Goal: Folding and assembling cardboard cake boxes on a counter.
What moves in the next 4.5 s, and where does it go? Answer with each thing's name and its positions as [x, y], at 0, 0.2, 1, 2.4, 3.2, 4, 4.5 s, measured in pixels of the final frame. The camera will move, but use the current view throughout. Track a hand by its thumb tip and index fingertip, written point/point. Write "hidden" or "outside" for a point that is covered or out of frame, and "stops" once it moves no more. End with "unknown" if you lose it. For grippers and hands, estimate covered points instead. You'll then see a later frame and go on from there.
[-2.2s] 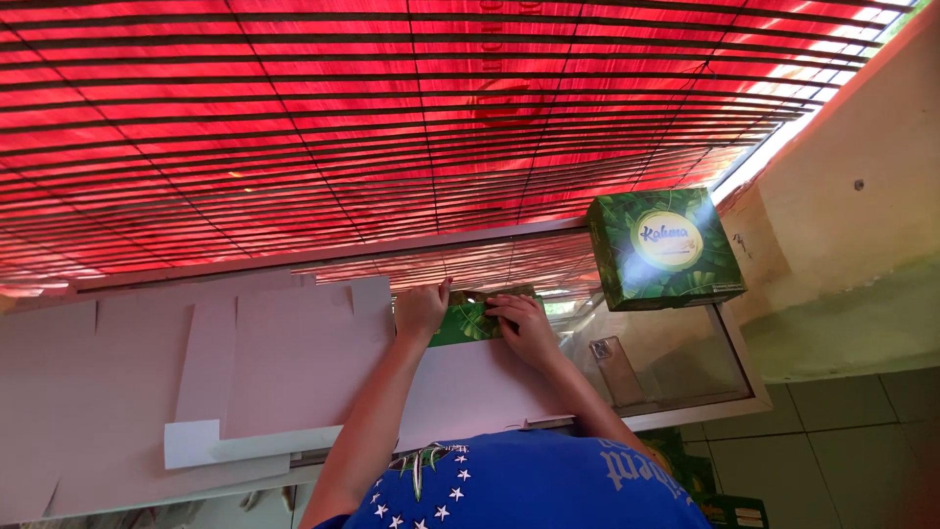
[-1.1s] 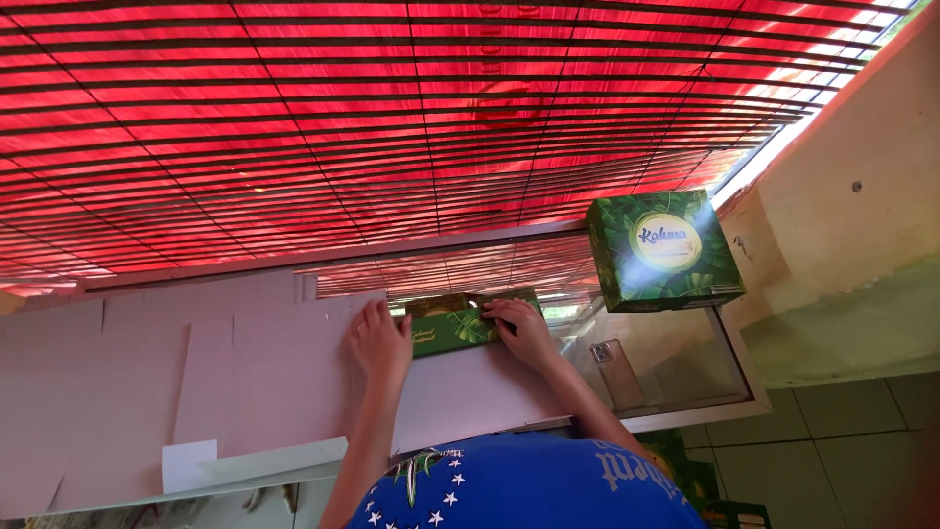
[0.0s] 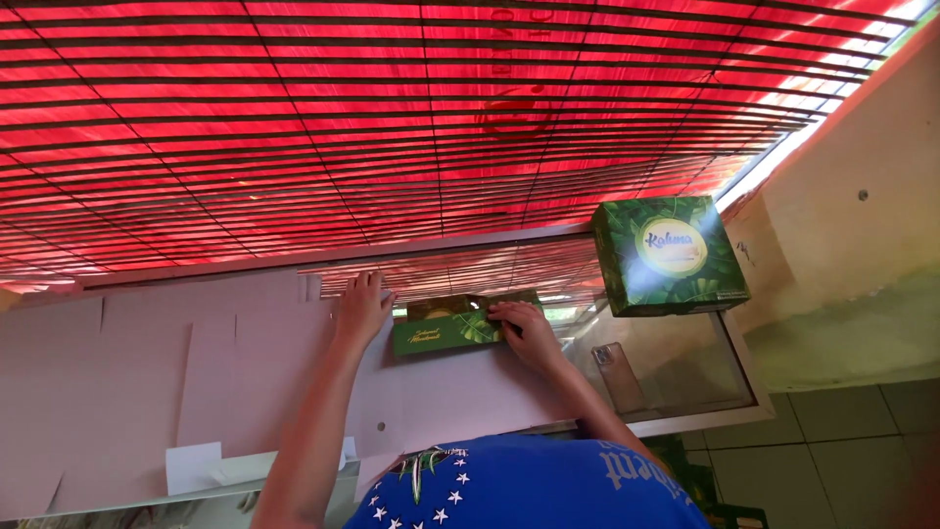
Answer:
green and white cardboard cake box blank: [385, 389] [385, 391] [385, 393] [380, 390] [383, 388] [405, 391] [430, 365]
left hand: [394, 297]/[380, 279] [394, 295]/[380, 284] [411, 377]/[384, 331] [336, 330]/[323, 308] [353, 303]/[346, 289] [369, 329]/[358, 297] [397, 305]/[383, 270]
right hand: [505, 326]/[492, 317] [504, 327]/[491, 318] [505, 323]/[492, 314] [504, 324]/[493, 313] [506, 322]/[494, 313] [531, 330]/[518, 319] [558, 318]/[546, 306]

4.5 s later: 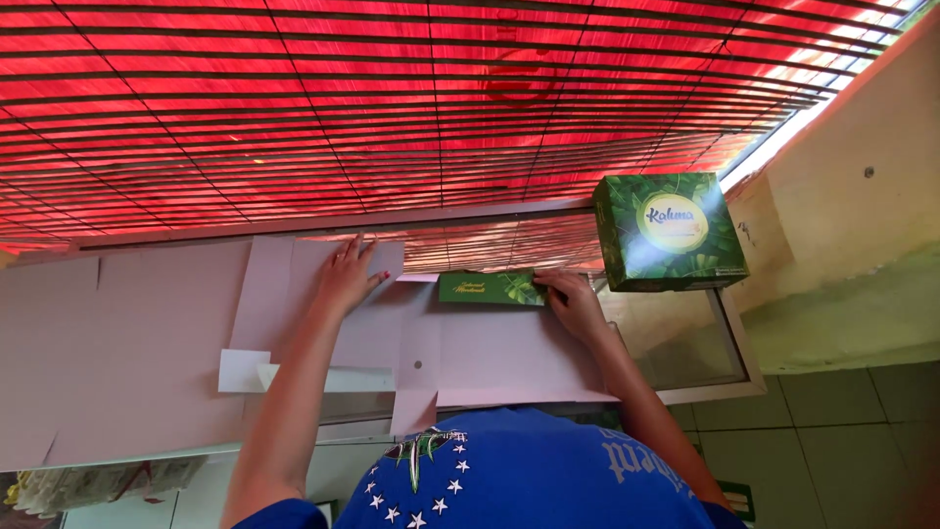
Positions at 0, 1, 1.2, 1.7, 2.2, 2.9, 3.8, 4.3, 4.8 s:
left hand: [388, 275]/[375, 240] [385, 304]/[391, 279] [404, 333]/[405, 277] [375, 331]/[340, 282] [308, 314]/[269, 285] [272, 262]/[278, 240] [298, 318]/[282, 279] [308, 315]/[276, 274] [256, 269]/[269, 282]

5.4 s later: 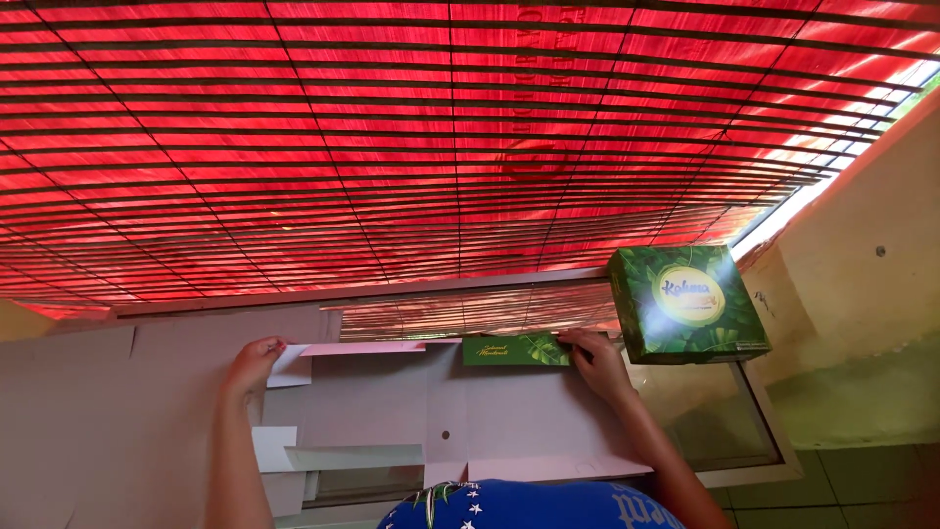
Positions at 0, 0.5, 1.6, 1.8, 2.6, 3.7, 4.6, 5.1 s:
green and white cardboard cake box blank: [445, 404] [437, 400] [494, 365] [494, 354] [517, 357] [469, 373] [468, 375] [464, 384]
left hand: [287, 345]/[295, 343] [255, 342]/[260, 341] [364, 449]/[371, 449] [364, 439]/[372, 428] [433, 484]/[432, 472] outside/[425, 484] [496, 528]/[499, 521] [523, 526]/[522, 505]
right hand: [574, 350]/[562, 337] [600, 347]/[586, 340] [592, 348]/[592, 338] [593, 347]/[590, 341] [605, 402]/[599, 388] [533, 489]/[553, 452] [556, 467]/[558, 470] [537, 482]/[533, 481]

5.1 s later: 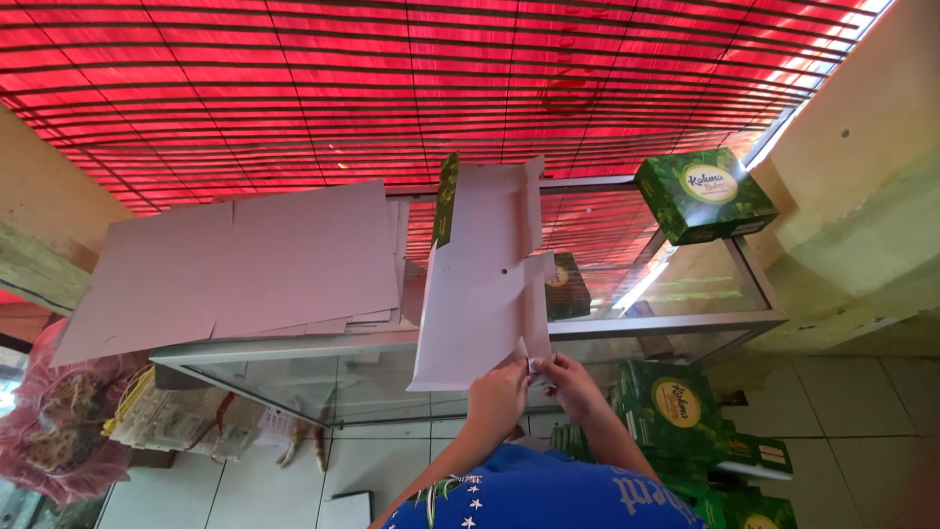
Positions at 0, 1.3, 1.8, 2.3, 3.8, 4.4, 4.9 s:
left hand: [529, 381]/[528, 366] [523, 377]/[531, 355] [521, 378]/[526, 363] [522, 382]/[522, 370] [532, 365]/[534, 366] [533, 370]/[528, 357] [450, 342]/[435, 309]
right hand: [541, 360]/[537, 361] [546, 362]/[542, 365] [544, 363]/[541, 363] [545, 369]/[540, 371] [546, 363]/[544, 362] [534, 369]/[539, 364] [552, 362]/[555, 357]

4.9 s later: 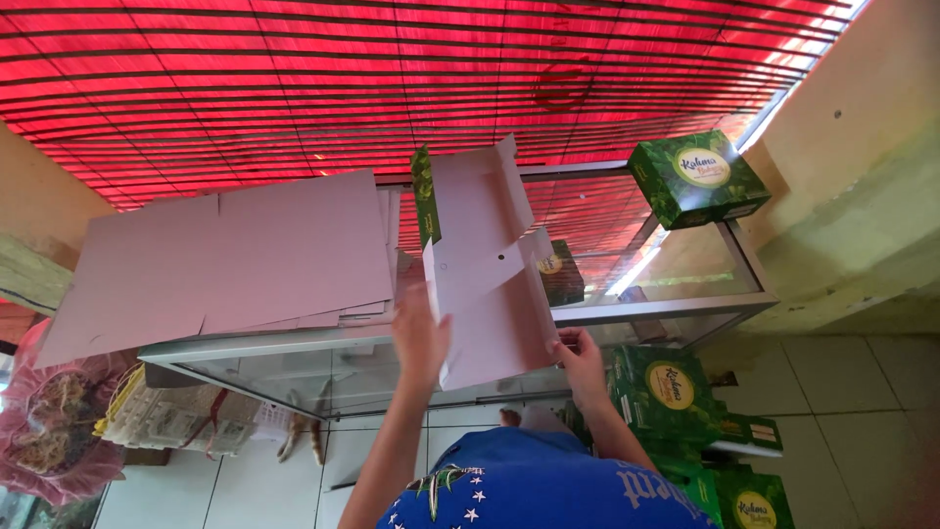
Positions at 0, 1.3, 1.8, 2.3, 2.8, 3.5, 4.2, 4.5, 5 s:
green and white cardboard cake box blank: [477, 263] [483, 266] [506, 243] [499, 220] [487, 204] stops
left hand: [454, 323]/[438, 290] [465, 349]/[455, 333] [462, 336]/[457, 346] [468, 320]/[472, 325] [461, 308]/[465, 313] [451, 307]/[455, 316] [460, 318]/[464, 328] [461, 314]/[467, 323] [465, 310]/[467, 322]
right hand: [554, 341]/[557, 336] [484, 380]/[477, 374] [494, 356]/[488, 337] [492, 324]/[480, 302] [485, 313]/[473, 293] [484, 306]/[470, 289] [471, 317]/[474, 317] [467, 304]/[474, 312] [471, 305]/[475, 309]

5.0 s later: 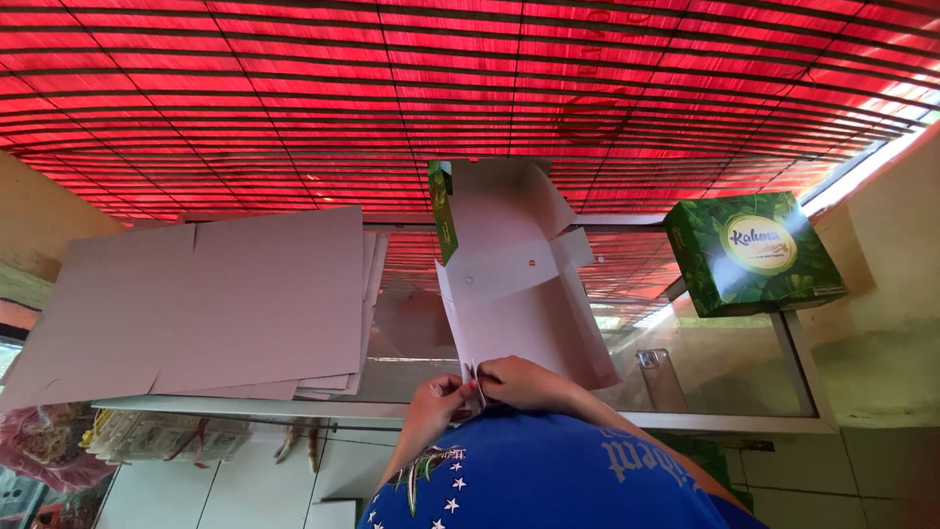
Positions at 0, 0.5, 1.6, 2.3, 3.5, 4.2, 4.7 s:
green and white cardboard cake box blank: [505, 269] [498, 269] [495, 269] [484, 275] [480, 275] stops
left hand: [471, 382]/[473, 394] [461, 372]/[456, 382] [461, 390]/[446, 383] [431, 384]/[424, 375] [451, 327]/[419, 282] [576, 324]/[571, 289] [563, 269]/[560, 259]
right hand: [476, 386]/[482, 386] [465, 385]/[464, 389] [461, 398]/[462, 397] [534, 301]/[552, 301] [547, 306]/[538, 291] [533, 317]/[526, 303] [549, 308]/[539, 309]

